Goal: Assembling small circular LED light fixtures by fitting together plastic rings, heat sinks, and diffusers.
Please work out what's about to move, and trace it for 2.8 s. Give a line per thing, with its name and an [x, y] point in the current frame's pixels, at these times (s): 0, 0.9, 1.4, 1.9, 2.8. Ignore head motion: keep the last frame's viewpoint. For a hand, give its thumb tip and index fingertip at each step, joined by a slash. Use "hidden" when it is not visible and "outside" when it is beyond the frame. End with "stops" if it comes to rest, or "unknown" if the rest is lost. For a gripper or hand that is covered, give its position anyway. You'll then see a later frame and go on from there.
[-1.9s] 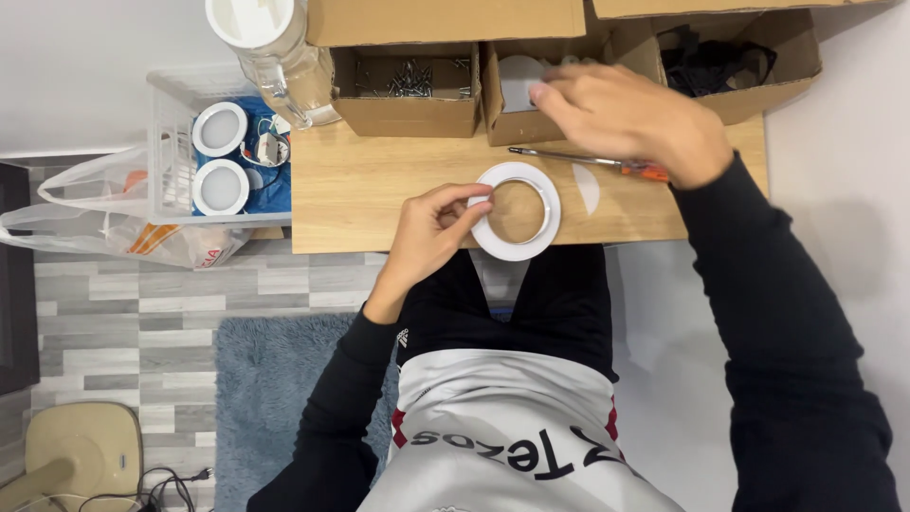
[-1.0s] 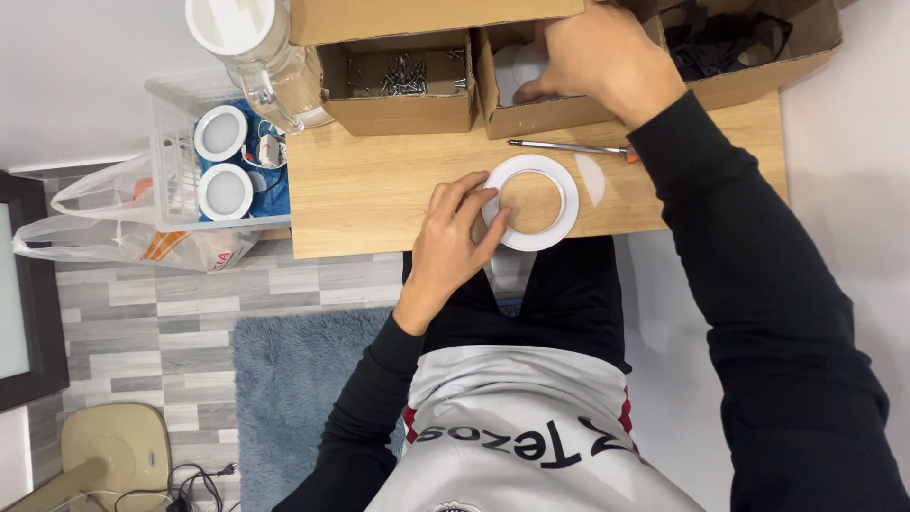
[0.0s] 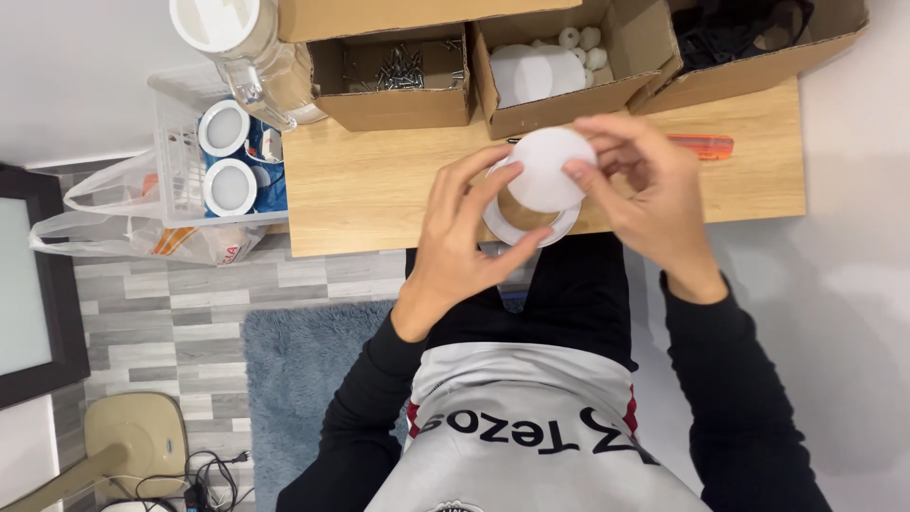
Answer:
white diffuser disc: [552, 169] [532, 193] stops
left hand: [547, 228]/[514, 165] [546, 230]/[532, 165] [539, 234]/[539, 170] [532, 217]/[541, 186] [534, 208]/[537, 200]
right hand: [570, 166]/[579, 126] [606, 158]/[600, 154] stops

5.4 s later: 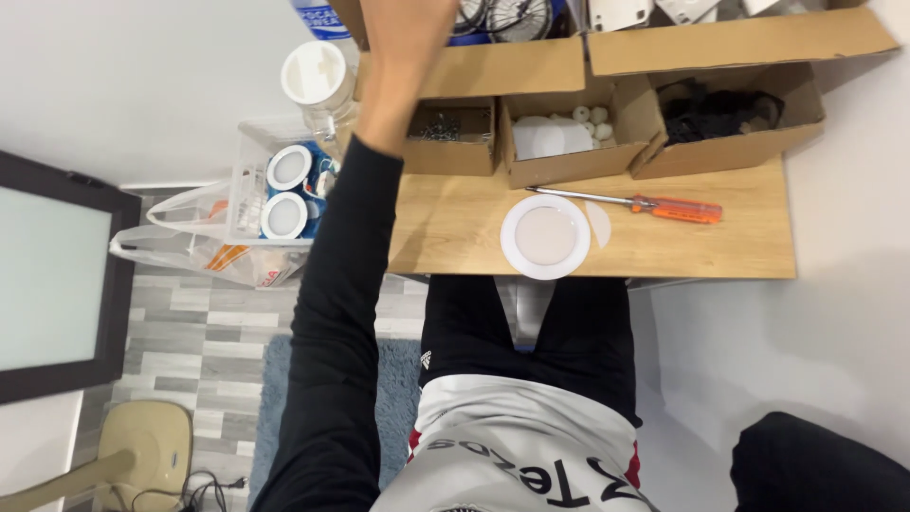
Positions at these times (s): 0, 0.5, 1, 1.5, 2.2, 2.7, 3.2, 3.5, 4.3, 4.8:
gray heat sink with wire and orange clips: hidden [545, 221] [553, 228] [558, 218] [549, 233] [547, 229] [546, 231] [545, 232] [546, 231] [566, 239]

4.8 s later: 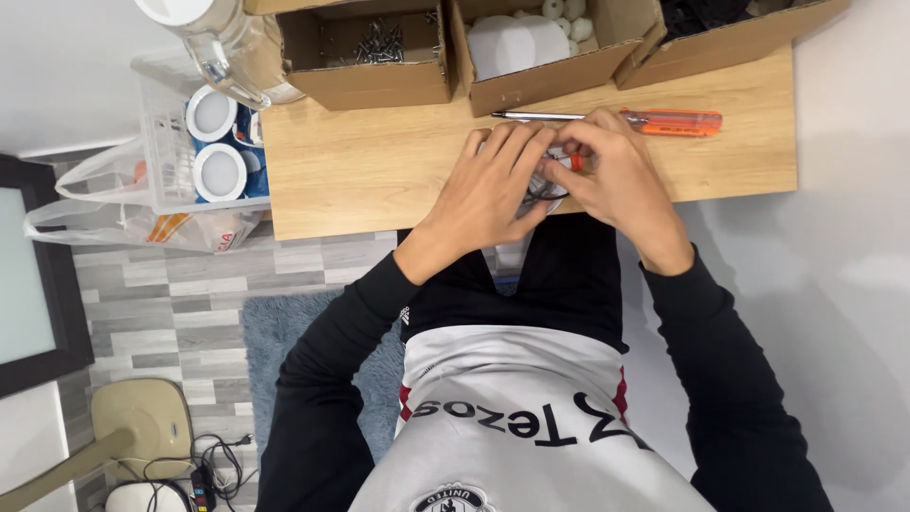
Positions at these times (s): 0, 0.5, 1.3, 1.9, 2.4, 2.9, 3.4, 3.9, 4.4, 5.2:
white plastic ring: [537, 169] [531, 166] [577, 300] [573, 344] [508, 306] [235, 241] [195, 156] [206, 175] stops
white diffuser disc: hidden hidden hidden hidden hidden [207, 248] [186, 156] [203, 174] stops
gray heat sink with wire and orange clips: [542, 172] [534, 164] [557, 298] [550, 336] [495, 299] hidden hidden hidden hidden hidden
left hand: [541, 203]/[554, 131] [547, 196]/[553, 145] [562, 313]/[574, 251] [549, 372]/[557, 297] [514, 384]/[492, 237] [181, 260]/[219, 214] [204, 173]/[214, 163] [221, 174]/[225, 173] [197, 178]/[225, 183] outside
right hand: [541, 168]/[553, 149] [606, 145]/[610, 132] [538, 372]/[613, 232] [565, 415]/[582, 249] [513, 360]/[530, 214] [488, 240]/[489, 177] [460, 224]/[475, 194] [469, 214]/[480, 194] [479, 224]/[481, 202] [478, 214]/[485, 195]

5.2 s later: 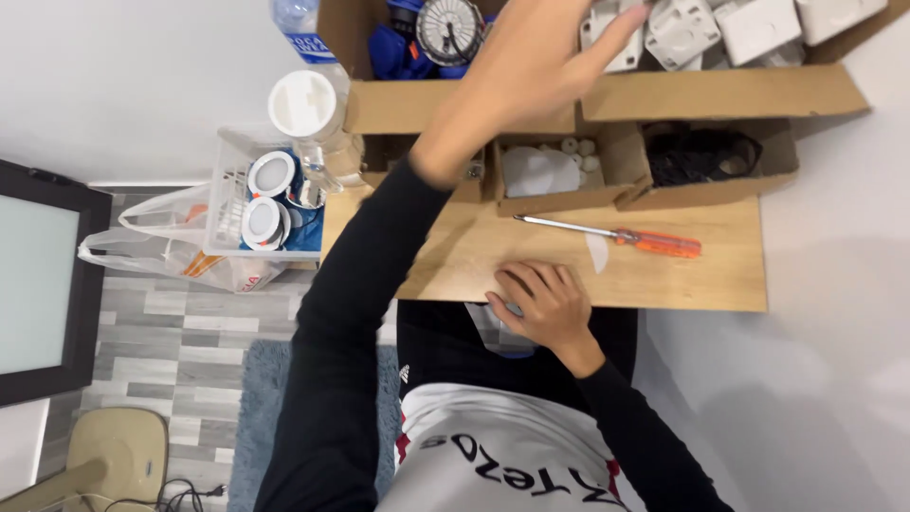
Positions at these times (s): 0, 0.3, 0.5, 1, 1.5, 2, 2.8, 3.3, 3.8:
white plastic ring: hidden hidden hidden hidden [478, 261] [519, 268] [527, 269] stops
white diffuser disc: hidden hidden [526, 170] [526, 170] [526, 170] [526, 170] [526, 164] [527, 162] [580, 231]
right hand: [490, 291]/[498, 276] [489, 290]/[497, 273] [491, 290]/[498, 274] [494, 281]/[503, 275] [577, 239]/[573, 229] [521, 162]/[525, 170] [522, 194]/[534, 155] [545, 158]/[533, 153] [594, 233]/[622, 203]

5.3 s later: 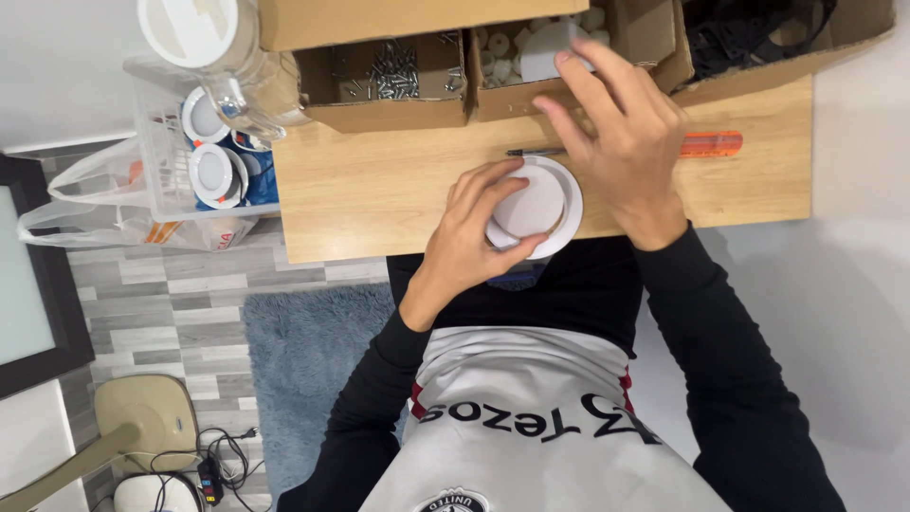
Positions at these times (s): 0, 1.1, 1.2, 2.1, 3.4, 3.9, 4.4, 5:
left hand: [545, 237]/[524, 186] [551, 244]/[530, 192] [552, 245]/[529, 196] [554, 239]/[551, 208] [583, 233]/[575, 182] outside outside [587, 228]/[523, 103]
right hand: [540, 91]/[565, 67] [657, 154]/[692, 129] [653, 151]/[686, 127] [651, 151]/[671, 134] [651, 145]/[657, 138] [652, 145]/[655, 142] [650, 148]/[652, 144] [565, 238]/[610, 172]

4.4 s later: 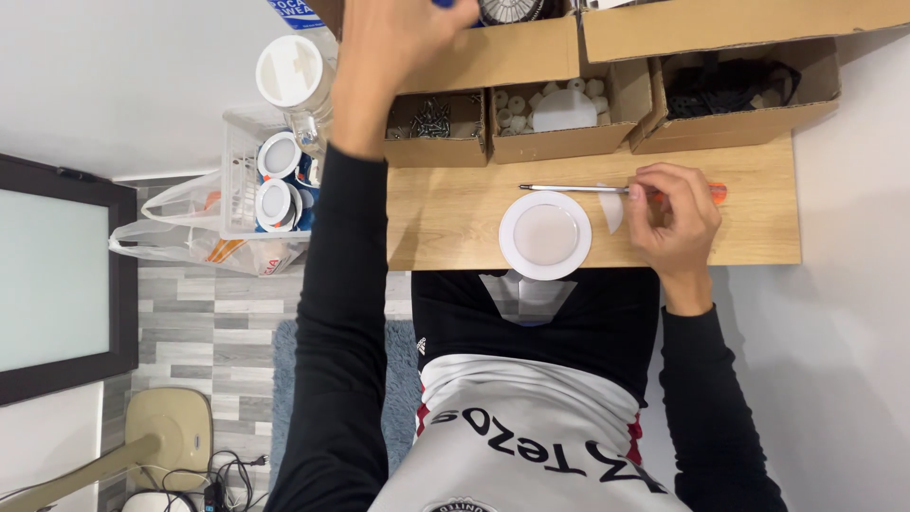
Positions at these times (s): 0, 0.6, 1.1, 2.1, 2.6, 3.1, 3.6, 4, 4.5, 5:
gray heat sink with wire and orange clips: hidden [533, 196] [561, 221] [539, 226] [538, 227] [540, 228] [538, 227] [545, 227] [554, 229] [543, 231]
left hand: [464, 2]/[433, 10] [563, 229]/[510, 127] [538, 245]/[527, 186] [525, 240]/[525, 206] [524, 240]/[524, 207] [525, 240]/[524, 210] [525, 240]/[521, 209] [548, 259]/[556, 206] [564, 250]/[562, 192] [561, 256]/[556, 199]
right hand: [635, 182]/[637, 180] [553, 246]/[588, 191] [594, 212]/[603, 195] [555, 228]/[554, 203] [554, 228]/[550, 204] [554, 229]/[552, 206] [550, 230]/[548, 207] [553, 232]/[555, 213] [552, 231]/[560, 211] [580, 217]/[587, 196]

